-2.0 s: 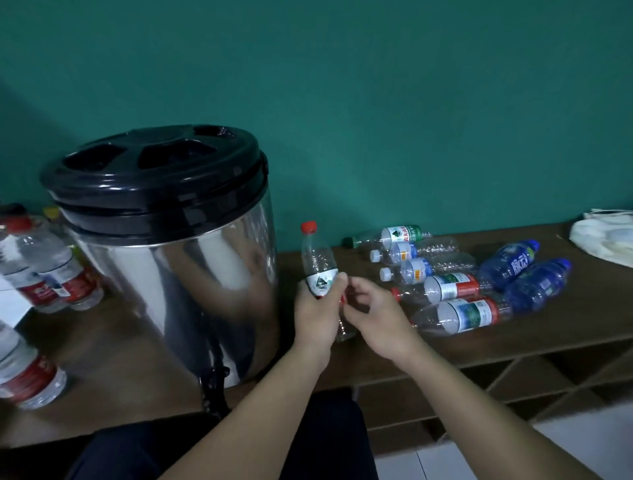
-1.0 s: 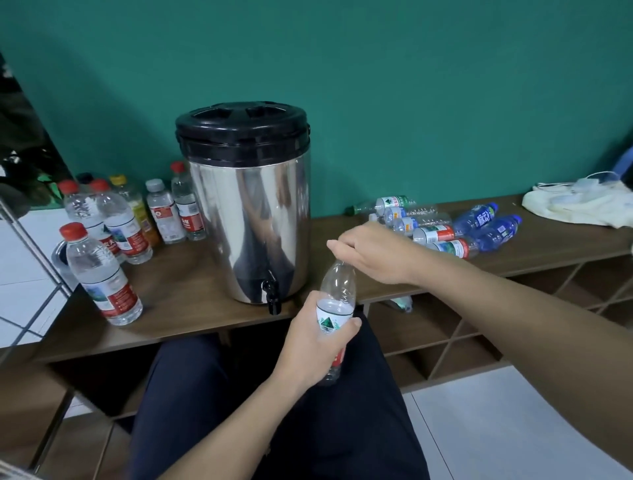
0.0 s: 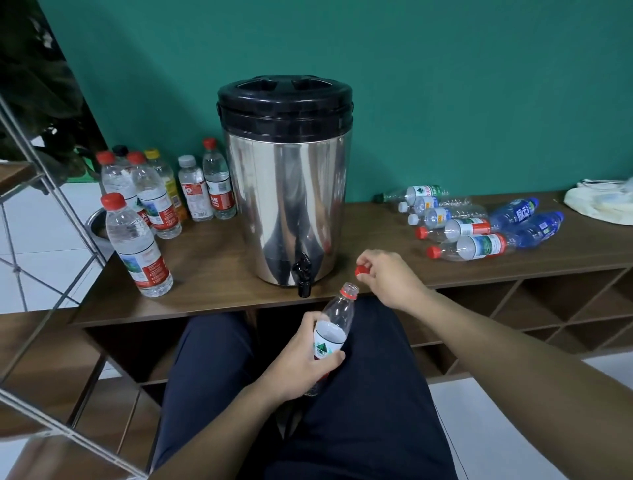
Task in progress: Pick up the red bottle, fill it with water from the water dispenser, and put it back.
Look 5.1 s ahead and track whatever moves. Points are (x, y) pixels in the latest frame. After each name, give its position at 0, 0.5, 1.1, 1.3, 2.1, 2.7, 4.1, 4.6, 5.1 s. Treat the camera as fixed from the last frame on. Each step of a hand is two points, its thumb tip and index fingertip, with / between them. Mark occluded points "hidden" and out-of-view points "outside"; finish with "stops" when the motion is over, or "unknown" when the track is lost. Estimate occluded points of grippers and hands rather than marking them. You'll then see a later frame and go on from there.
clear bottle with red and white label: (330, 336) (308, 343) (298, 342) stops
black dispenser tap lever: (302, 265) (302, 265) (299, 266) (301, 266) (323, 269) stops
left hand: (341, 352)/(330, 326) (321, 359)/(311, 336) (312, 355)/(300, 331) (314, 352)/(302, 327) (316, 349)/(304, 328) (308, 352)/(303, 328) stops
right hand: (360, 276)/(360, 267) (353, 277)/(353, 270) (295, 253)/(301, 269) (305, 252)/(301, 267) (298, 309)/(307, 299) (291, 347)/(302, 321) stops

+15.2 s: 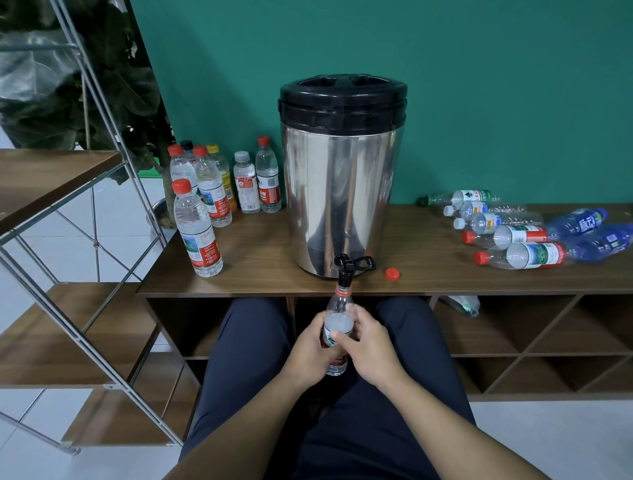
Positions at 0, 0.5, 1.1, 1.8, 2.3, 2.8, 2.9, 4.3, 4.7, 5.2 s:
right hand: (333, 335)/(336, 310) (332, 336)/(337, 308) (333, 335)/(338, 309) (334, 335)/(337, 311) (334, 334)/(338, 307) (333, 334)/(337, 306) (334, 335)/(337, 306) (364, 274)/(357, 284) (361, 260)/(368, 286) (354, 256)/(365, 270)

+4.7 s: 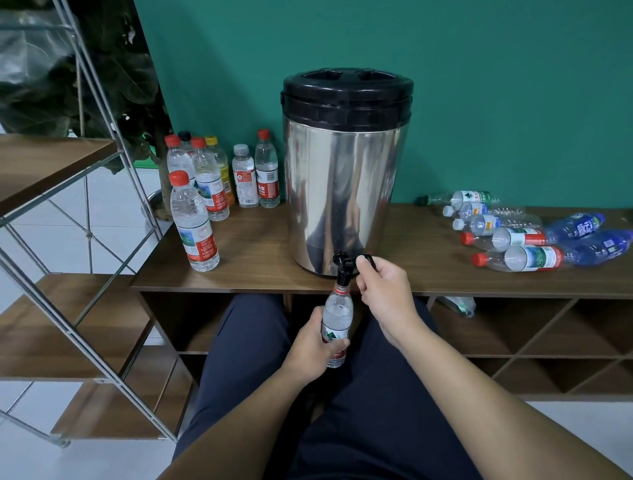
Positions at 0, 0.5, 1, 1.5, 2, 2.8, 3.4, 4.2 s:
clear bottle with red and white label: (337, 326) (337, 325) (337, 325) (338, 325) (336, 326) (337, 333) (334, 337) (257, 272)
red bottle cap: hidden hidden hidden hidden hidden (365, 283) (346, 299) (269, 227)
black dispenser tap lever: (365, 261) (361, 254) (362, 255) (362, 251) (348, 253) stops
left hand: (346, 340)/(338, 314) (346, 340)/(339, 315) (346, 339)/(339, 316) (347, 339)/(339, 316) (346, 341)/(338, 318) (344, 354)/(338, 328) (343, 357)/(338, 324) (277, 294)/(257, 258)
right hand: (360, 259)/(367, 286) (354, 255)/(365, 269) (355, 254)/(363, 271) (357, 251)/(356, 265) (376, 248)/(375, 263) (363, 287)/(366, 285) (351, 298)/(338, 294) (252, 215)/(290, 242)

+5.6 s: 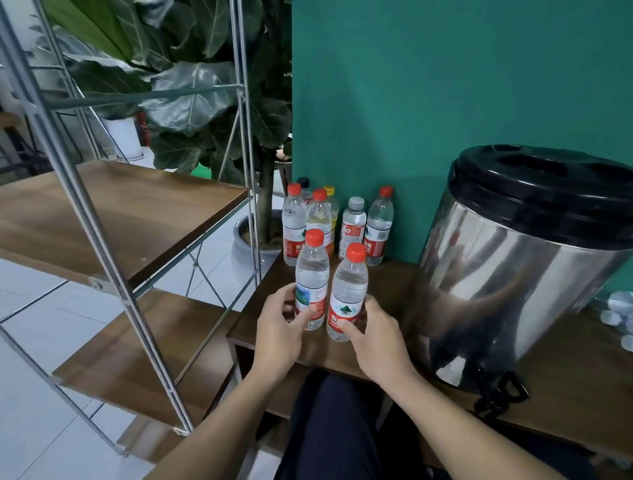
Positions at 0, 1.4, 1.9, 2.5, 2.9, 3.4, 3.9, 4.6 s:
clear bottle with red and white label: (348, 294) (376, 243) stops
red bottle cap: (356, 252) (384, 204) stops
red-capped water bottle with landscape label: (312, 281) (350, 239) stops
left hand: (313, 306)/(300, 283) (341, 273)/(342, 257) (488, 297)/(506, 314) outside outside outside outside outside/(603, 455)
right hand: (338, 320)/(353, 293) (355, 269)/(362, 251) (516, 320)/(503, 297) outside outside outside outside outside

